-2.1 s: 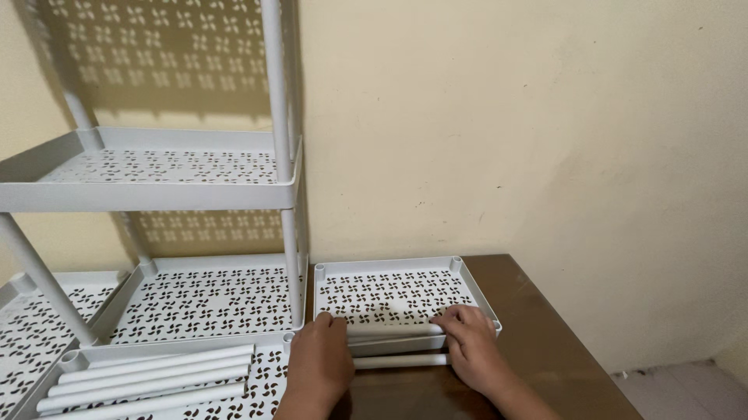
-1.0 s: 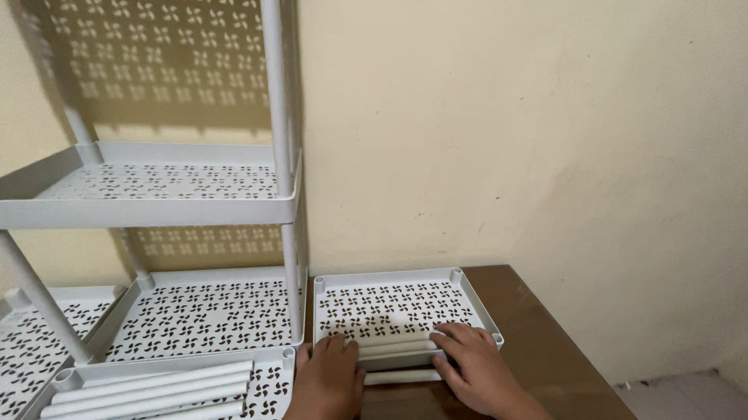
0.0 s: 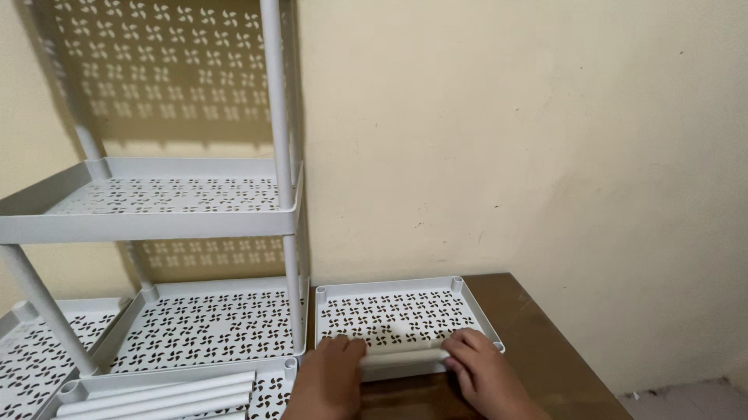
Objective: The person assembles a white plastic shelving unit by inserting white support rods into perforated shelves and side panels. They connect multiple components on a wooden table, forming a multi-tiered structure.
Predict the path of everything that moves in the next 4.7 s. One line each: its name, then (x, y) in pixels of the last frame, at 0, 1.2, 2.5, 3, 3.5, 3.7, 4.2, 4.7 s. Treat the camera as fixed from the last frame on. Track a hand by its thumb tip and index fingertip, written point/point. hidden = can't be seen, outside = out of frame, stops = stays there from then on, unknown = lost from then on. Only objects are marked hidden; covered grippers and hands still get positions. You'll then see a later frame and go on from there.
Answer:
white plastic support rod: (400, 357) (390, 338) (371, 361) (371, 361) (371, 361) (371, 361) hidden hidden
white perforated tray with rods: (175, 399) (175, 399) (175, 399) outside outside outside (274, 393) (416, 342)
left hand: (354, 378)/(360, 355) (366, 377)/(336, 346) outside outside outside outside outside/(107, 412) outside/(289, 356)
right hand: (448, 362)/(443, 347) (436, 353)/(430, 330) outside outside outside outside (433, 404)/(416, 368) (566, 350)/(540, 312)

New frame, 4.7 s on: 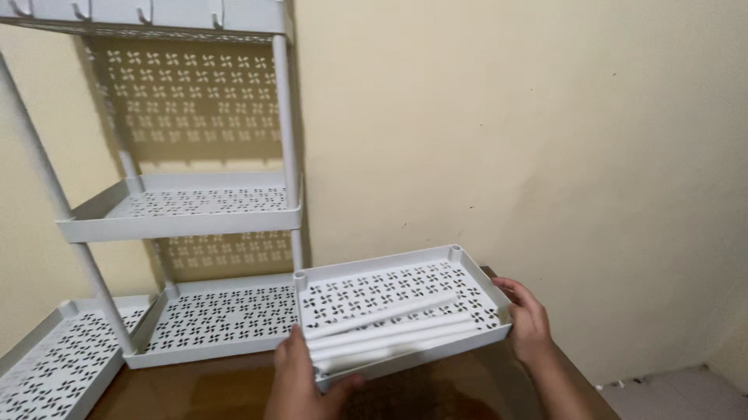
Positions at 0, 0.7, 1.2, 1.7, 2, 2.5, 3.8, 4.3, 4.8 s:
white perforated tray with rods: (397, 313) (390, 308) (390, 308) (387, 306) (384, 304) (386, 302) (389, 291) (387, 286) (389, 284)
white perforated shelf tray: (391, 310) (391, 310) (391, 310) (391, 310) (391, 310) (391, 310) (393, 331) (391, 325) (390, 320)
left hand: (357, 374)/(297, 317) (339, 348)/(314, 319) (335, 351)/(312, 324) (331, 346)/(310, 326) (328, 345)/(308, 326) (324, 342)/(307, 325) (330, 327)/(321, 335) (328, 324)/(321, 337) (337, 336)/(325, 338)
right hand: (512, 309)/(493, 283) (480, 308)/(469, 293) (471, 312)/(466, 296) (466, 312)/(464, 293) (465, 319)/(462, 299) (463, 329)/(458, 300) (458, 317)/(462, 304) (456, 309)/(459, 299) (444, 304)/(449, 296)

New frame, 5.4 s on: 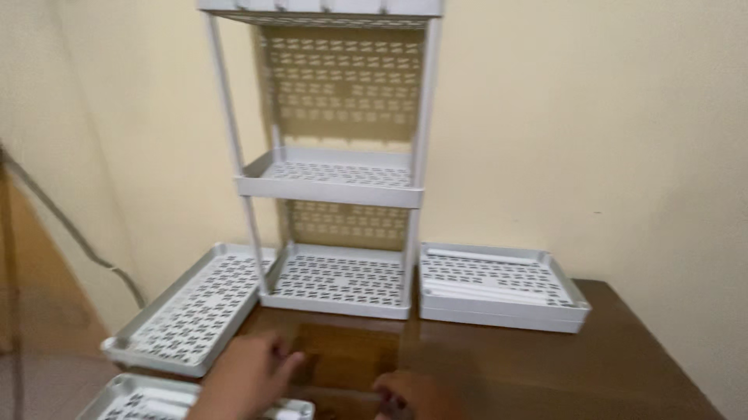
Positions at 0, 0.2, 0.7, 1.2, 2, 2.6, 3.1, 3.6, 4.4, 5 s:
white perforated tray with rods and hooks: (181, 411) (181, 411) outside outside outside outside outside outside (530, 359) (530, 368)
left hand: (296, 357)/(282, 350) (157, 395)/(133, 385) outside/(84, 412) (133, 406)/(104, 395) outside outside outside outside/(320, 413) outside/(402, 363) outside/(422, 353)
right hand: (388, 405)/(380, 386) outside/(306, 413) outside outside/(255, 415) outside outside/(317, 382) outside/(387, 365) (498, 416)/(491, 354) (574, 382)/(586, 337) outside/(607, 384)

